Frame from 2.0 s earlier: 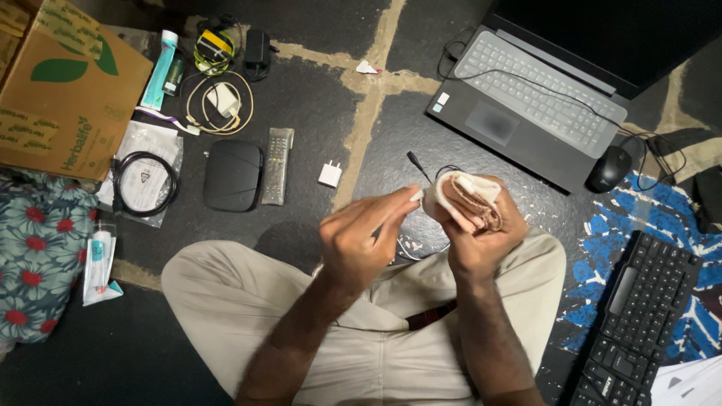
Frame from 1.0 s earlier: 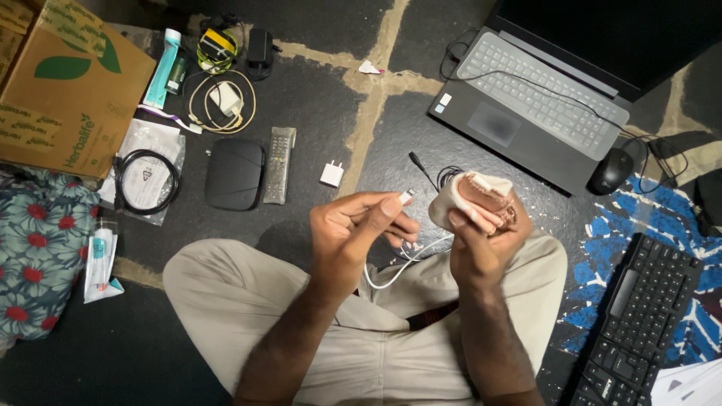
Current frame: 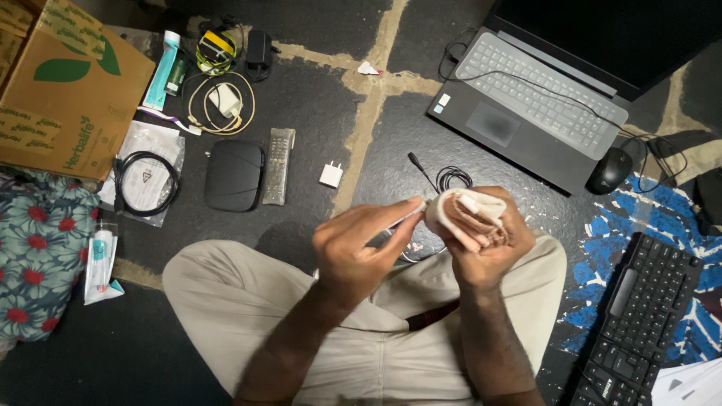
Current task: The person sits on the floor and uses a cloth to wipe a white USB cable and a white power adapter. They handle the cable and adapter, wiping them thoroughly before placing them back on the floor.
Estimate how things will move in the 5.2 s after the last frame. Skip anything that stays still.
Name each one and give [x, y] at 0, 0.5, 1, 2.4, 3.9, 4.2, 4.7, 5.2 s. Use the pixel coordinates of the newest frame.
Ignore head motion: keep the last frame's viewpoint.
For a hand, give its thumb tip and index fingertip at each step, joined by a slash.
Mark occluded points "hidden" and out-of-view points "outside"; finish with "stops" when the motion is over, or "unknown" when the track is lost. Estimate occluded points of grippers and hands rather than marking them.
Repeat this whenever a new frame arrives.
white USB cable: [406, 256] [405, 258] [392, 261] [362, 312] [231, 282] [242, 318] [251, 321] [334, 314]
cream and brown cloth: [467, 219] [468, 209] [471, 198] [462, 242] [451, 257] [467, 244] [457, 252] [551, 210]
left hand: [418, 217]/[414, 199] [411, 214]/[415, 195] [406, 216]/[423, 185] [372, 240]/[381, 213] [391, 247]/[390, 239] [394, 252]/[392, 236] [396, 251]/[400, 234] [384, 219]/[382, 202]
right hand: [447, 221]/[467, 196] [443, 214]/[459, 185] [454, 202]/[474, 177] [440, 243]/[473, 217] [426, 249]/[462, 244] [440, 239]/[476, 232] [428, 246]/[462, 239] [533, 210]/[560, 191]

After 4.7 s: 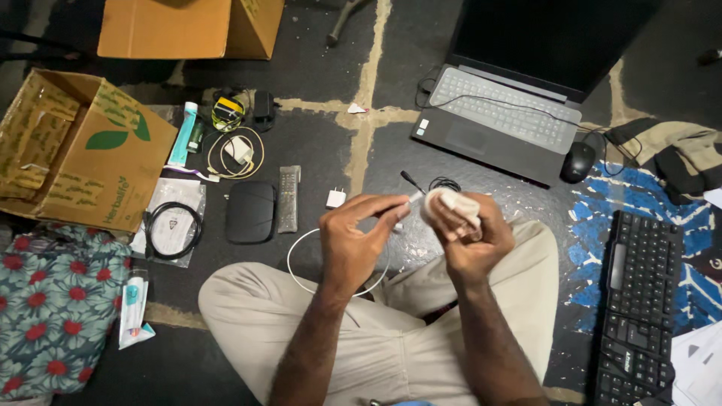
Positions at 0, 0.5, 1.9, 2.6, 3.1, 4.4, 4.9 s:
white USB cable: [298, 280] [362, 274] [367, 254] [324, 269] [313, 257] [328, 226] [376, 256]
cream and brown cloth: [452, 213] [518, 177] [432, 188] [434, 184] [432, 184] [431, 187] [436, 183]
left hand: [405, 213]/[406, 198] [392, 194]/[389, 181] [375, 205]/[365, 194] [386, 219]/[382, 208] [383, 182]/[377, 180] [386, 176]/[387, 154] [404, 188]/[401, 155]
right hand: [429, 213]/[454, 201] [506, 179]/[522, 161] [428, 193]/[432, 184] [430, 189]/[434, 180] [429, 189]/[432, 180] [428, 193]/[430, 185] [431, 192]/[433, 180]

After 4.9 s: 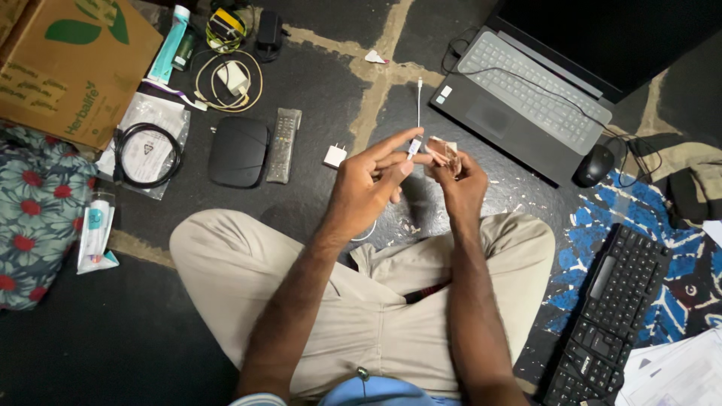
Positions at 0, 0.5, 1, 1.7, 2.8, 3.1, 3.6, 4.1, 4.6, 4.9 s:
white USB cable: [367, 235] [415, 134] [361, 147] [376, 156] [384, 163] [388, 162] [386, 161] [399, 152] [393, 148] [402, 160]
cream and brown cloth: [442, 156] [469, 159] [455, 194] [486, 190] [489, 203] [481, 221] [486, 230] [477, 236] [475, 248] [463, 246]
left hand: [415, 163]/[418, 122] [413, 168]/[411, 140] [419, 179]/[420, 165] [425, 198]/[427, 184] [425, 201]/[428, 187] [435, 217]/[436, 197] [430, 222]/[439, 204] [429, 219]/[443, 211] [427, 215]/[443, 206] [426, 216]/[442, 203]
right hand: [435, 164]/[439, 151] [463, 167]/[475, 142] [428, 193]/[459, 172] [463, 190]/[489, 172] [462, 200]/[493, 183] [449, 217]/[484, 197] [457, 225]/[484, 208] [467, 243]/[489, 208] [472, 255]/[472, 218] [461, 255]/[461, 221]

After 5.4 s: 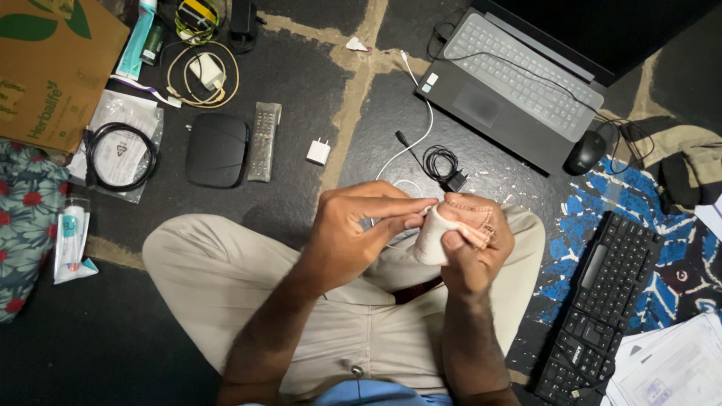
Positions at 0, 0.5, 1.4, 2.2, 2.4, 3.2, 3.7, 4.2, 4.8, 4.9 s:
white USB cable: [386, 166] [386, 166] [375, 161] [334, 150] [334, 150] [334, 149] [334, 150] [354, 154] [365, 163] [364, 162]
cream and brown cloth: [453, 231] [457, 223] [457, 219] [457, 224] [457, 212] [451, 214] [454, 214] [458, 222] [455, 218] [452, 215]
left hand: [417, 217]/[429, 197] [410, 214]/[427, 195] [419, 215]/[422, 202] [416, 205]/[419, 193] [415, 204]/[417, 193] [412, 205]/[415, 196] [410, 205]/[414, 193] [412, 206]/[414, 189] [413, 199]/[415, 179] [415, 199]/[417, 182]
right hand: [457, 235]/[459, 199] [457, 227]/[463, 195] [460, 225]/[466, 194] [452, 223]/[466, 192] [452, 208]/[463, 186] [443, 210]/[459, 186] [447, 211]/[459, 186] [452, 224]/[461, 197] stops

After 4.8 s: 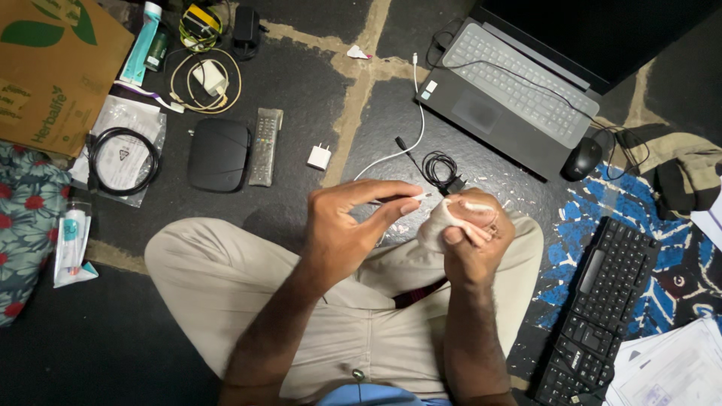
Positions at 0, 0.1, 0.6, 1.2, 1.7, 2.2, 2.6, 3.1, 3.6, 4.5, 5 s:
white USB cable: [367, 168] [365, 167] [366, 167] [365, 167] [365, 167] [365, 167] [365, 166] [364, 167] [368, 163] [336, 155] [333, 155]
left hand: [414, 203]/[416, 185] [415, 204]/[417, 187] [417, 209]/[419, 190] [421, 214]/[424, 198] [420, 211]/[423, 197] [422, 216]/[424, 200] [419, 211]/[422, 197] [424, 216]/[426, 201] [415, 206]/[412, 187] [412, 204]/[416, 195] [411, 202]/[411, 194]
right hand: [453, 231]/[456, 198] [448, 229]/[453, 201] [450, 230]/[453, 201] [440, 218]/[452, 202] [445, 213]/[456, 200] [440, 213]/[454, 203] [445, 210]/[456, 198] [442, 211]/[457, 201] [444, 205]/[455, 193] [424, 202]/[447, 194] [431, 204]/[451, 197]

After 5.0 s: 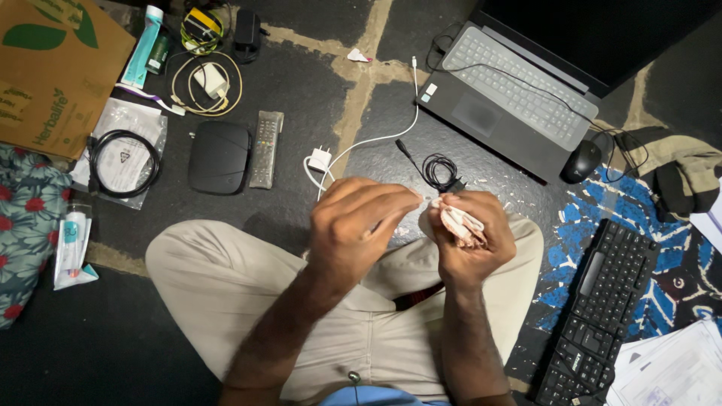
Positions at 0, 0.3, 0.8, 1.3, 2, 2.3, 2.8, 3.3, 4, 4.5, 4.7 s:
white USB cable: [334, 159] [343, 159] [352, 219] [326, 182] [337, 176] [354, 171] stops
cream and brown cloth: [459, 224] [464, 204] [453, 173] [424, 183] [395, 207] [399, 211] [394, 214] [396, 220] stops
white USB power adapter: [319, 159] [319, 159] [319, 159] [319, 159] [319, 159] [319, 159] [315, 158] [316, 158] [292, 133] [302, 143] [311, 139]
left hand: [412, 205]/[412, 197] [410, 199]/[408, 187] [361, 169]/[355, 139] [313, 132]/[307, 122] [309, 123]/[291, 96] [331, 144]/[305, 110] [325, 165]/[303, 144] [317, 162]/[304, 137] [301, 123]/[298, 113] [316, 133]/[309, 127] [320, 130]/[316, 130]
right hand: [431, 207]/[452, 200] [446, 191]/[463, 181] [451, 159]/[452, 151] [411, 177]/[413, 170] [387, 207]/[399, 195] [392, 214]/[402, 200] [389, 219]/[397, 201] [386, 186]/[406, 162] [401, 173]/[410, 155] [410, 144]/[426, 117] [406, 144]/[422, 113]

